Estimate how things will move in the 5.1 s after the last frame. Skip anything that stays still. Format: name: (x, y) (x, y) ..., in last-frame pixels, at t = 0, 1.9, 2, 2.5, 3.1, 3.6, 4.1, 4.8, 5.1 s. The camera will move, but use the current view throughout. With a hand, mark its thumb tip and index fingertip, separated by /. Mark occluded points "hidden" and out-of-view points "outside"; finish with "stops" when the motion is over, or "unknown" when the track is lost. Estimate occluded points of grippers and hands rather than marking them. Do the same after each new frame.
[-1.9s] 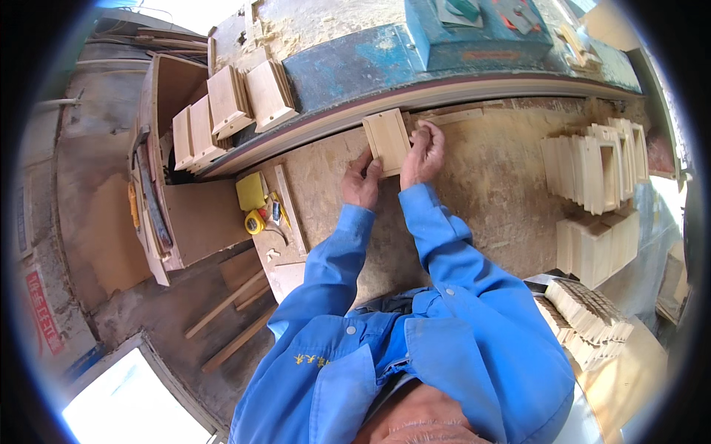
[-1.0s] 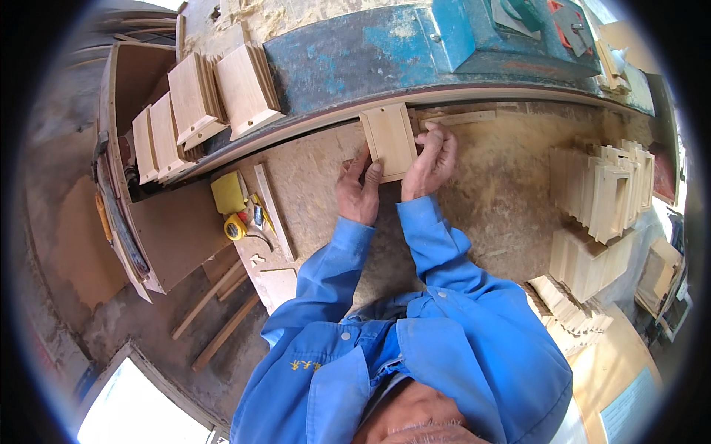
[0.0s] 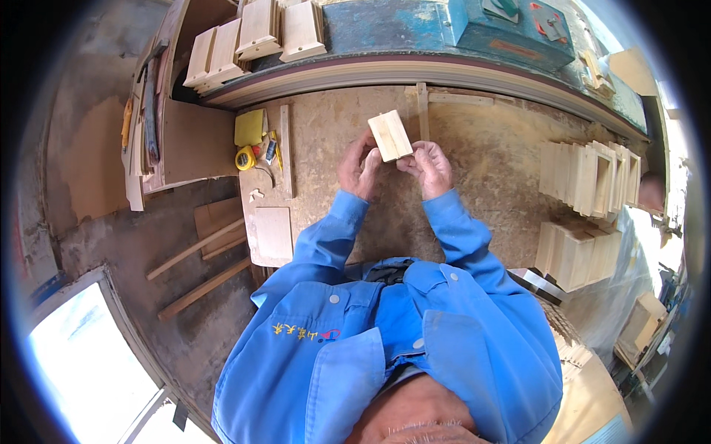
wooden box with closed lid: (390, 135) (404, 100) (406, 100) (408, 109) (414, 127) (391, 139) (427, 177) (389, 188) (380, 174)
left hand: (382, 156)/(373, 133) (387, 78)/(390, 89) (389, 78)/(392, 89) (394, 89)/(396, 92) (399, 156)/(388, 106) (367, 150)/(372, 122) (395, 175)/(407, 158) (358, 172)/(377, 160) (349, 169)/(353, 149)
right hand: (420, 149)/(413, 147) (413, 80)/(403, 89) (414, 80)/(404, 88) (417, 91)/(413, 89) (420, 153)/(429, 103) (398, 161)/(401, 123) (432, 198)/(438, 156) (406, 216)/(403, 159) (404, 183)/(393, 151)

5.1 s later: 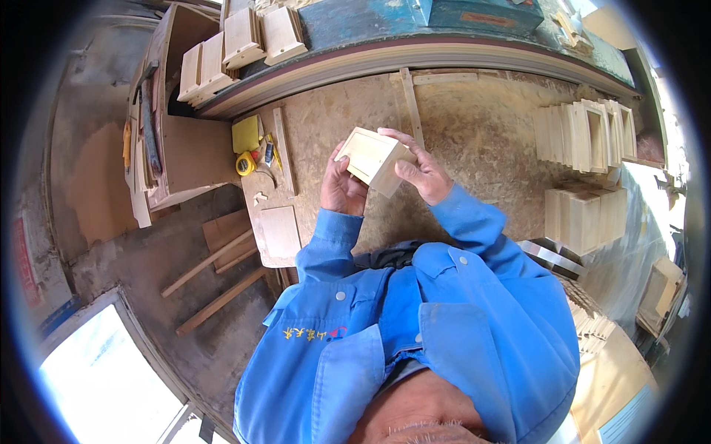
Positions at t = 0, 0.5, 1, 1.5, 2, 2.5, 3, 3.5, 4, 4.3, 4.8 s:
wooden box with closed lid: (375, 159) (365, 118) (368, 111) (374, 87) (377, 89) (379, 90) (380, 87) (387, 96) (387, 146) (382, 127) (397, 73)
left hand: (344, 158)/(347, 140) (340, 125)/(331, 114) (360, 129)/(334, 117) (380, 107)/(342, 94) (386, 109)/(345, 91) (388, 109)/(345, 91) (388, 105)/(346, 89) (373, 126)/(350, 106) (352, 127)/(355, 107) (352, 119)/(358, 110) (369, 70)/(379, 78)
right hand: (398, 162)/(384, 134) (413, 113)/(406, 109) (395, 117)/(399, 103) (399, 94)/(403, 81) (400, 95)/(408, 83) (403, 94)/(411, 83) (404, 93)/(411, 82) (403, 109)/(416, 89) (398, 136)/(380, 127) (403, 128)/(388, 120) (421, 68)/(411, 79)

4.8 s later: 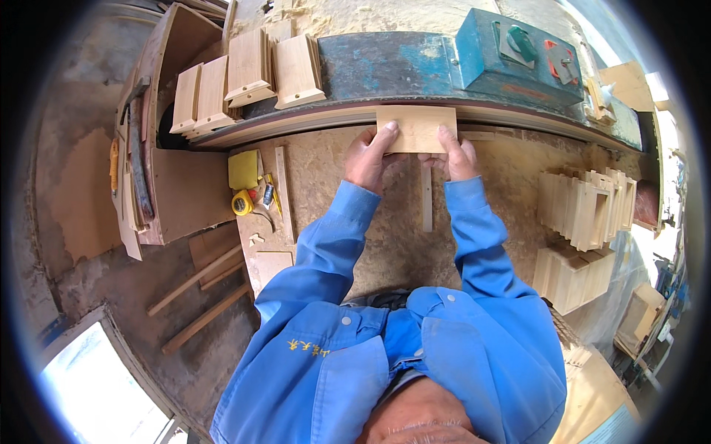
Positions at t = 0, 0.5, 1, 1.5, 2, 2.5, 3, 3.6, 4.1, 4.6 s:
wooden box with closed lid: (417, 129) (407, 128) (428, 128) (396, 129) (399, 151) (407, 179) (403, 174) (403, 173) (425, 126) (378, 125)
left hand: (389, 125)/(395, 129) (381, 123)/(387, 127) (402, 124)/(405, 127) (368, 126)/(374, 127) (373, 161)/(365, 138) (376, 207)/(362, 155) (362, 177)/(368, 155) (377, 190)/(369, 162) (399, 125)/(400, 130) (349, 125)/(355, 128)
right hand: (443, 127)/(428, 133) (434, 121)/(420, 131) (455, 120)/(440, 129) (422, 120)/(411, 130) (431, 144)/(421, 127) (429, 188)/(439, 143) (433, 176)/(433, 145) (442, 157)/(423, 152) (458, 122)/(446, 131) (408, 115)/(403, 132)

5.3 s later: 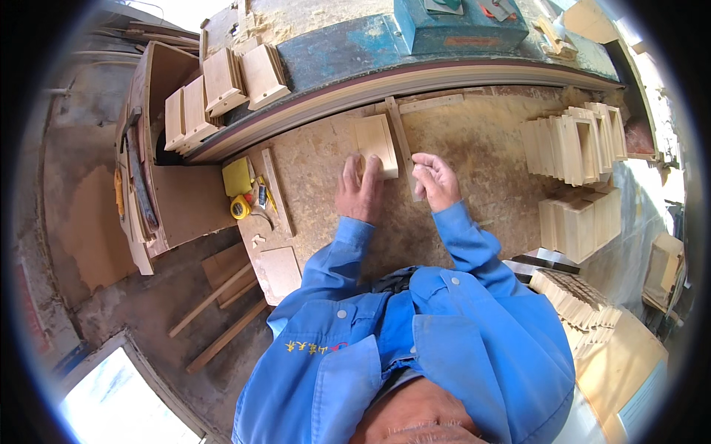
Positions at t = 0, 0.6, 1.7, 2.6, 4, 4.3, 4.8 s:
wooden box with closed lid: (375, 145) (373, 134) (375, 124) (377, 124) (368, 145) (367, 125) (363, 126)
left hand: (378, 180)/(373, 156) (379, 168)/(351, 143) (376, 154)/(359, 136) (376, 151)/(357, 130) (354, 144)/(348, 130) (354, 116)/(358, 119) (348, 114)/(354, 118)
right hand: (415, 167)/(414, 156) (386, 172)/(397, 147) (405, 115)/(404, 111) (408, 107)/(405, 106) (378, 125)/(368, 128) (375, 105)/(368, 117) (367, 103)/(363, 112)

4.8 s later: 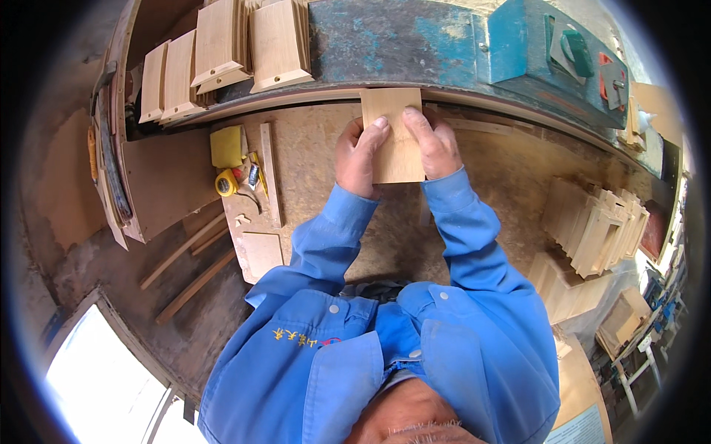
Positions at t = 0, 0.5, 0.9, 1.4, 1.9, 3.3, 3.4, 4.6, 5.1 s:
wooden box with closed lid: (393, 135) (400, 136) (401, 136) (399, 130) (423, 177) (396, 193) (398, 194) (506, 297) (604, 315)
left hand: (381, 119)/(384, 118) (388, 118)/(389, 118) (389, 118)/(391, 119) (387, 117)/(391, 118) (413, 213)/(403, 157) (368, 197)/(379, 172) (373, 201)/(382, 176) (498, 305)/(513, 277) (589, 336)/(605, 309)
right hand: (409, 112)/(397, 115) (417, 110)/(403, 112) (418, 111)/(403, 114) (419, 109)/(405, 119) (435, 207)/(437, 156) (409, 204)/(407, 168) (417, 201)/(410, 169) (520, 317)/(533, 303) (612, 325)/(615, 309)

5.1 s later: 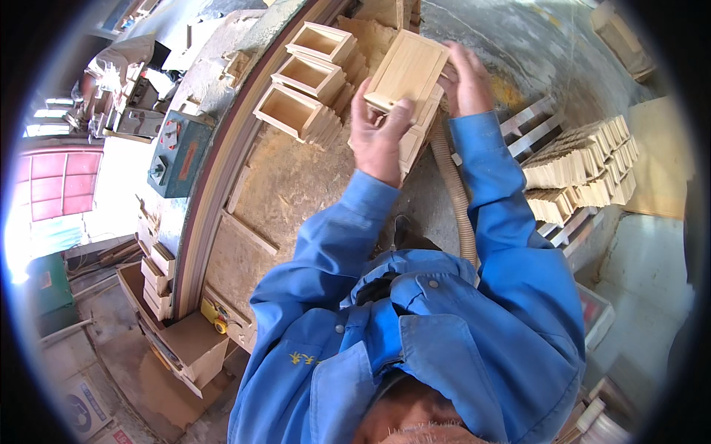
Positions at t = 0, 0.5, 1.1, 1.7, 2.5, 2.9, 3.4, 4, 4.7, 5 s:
wooden box with closed lid: (407, 73) (421, 73) (422, 67) (405, 79) stops
open wooden box: (289, 112) (289, 112) (276, 123) (296, 221) (302, 223) (298, 224) (287, 222) (274, 222) (274, 229) (270, 238)
flat wooden sliding lid: (161, 260) (161, 260) (161, 260) (161, 260) (164, 255) (156, 263) (268, 238) (248, 268) (255, 269) (257, 268)
left hand: (408, 105)/(379, 79) (323, 136)/(311, 121) (266, 131)/(264, 125) (279, 230)/(259, 211) (153, 248)/(144, 255) (154, 263)/(136, 263) (260, 249)/(236, 242) (229, 288)/(233, 282) (230, 286)/(238, 282) (233, 284)/(241, 279)
right hand: (450, 47)/(440, 42) (431, 75)/(422, 43) (431, 67)/(434, 31) (293, 210)/(281, 191) (295, 216)/(297, 203) (292, 214)/(295, 203) (288, 212)/(288, 201) (275, 212)/(273, 196) (272, 220)/(272, 205) (265, 229)/(268, 211)

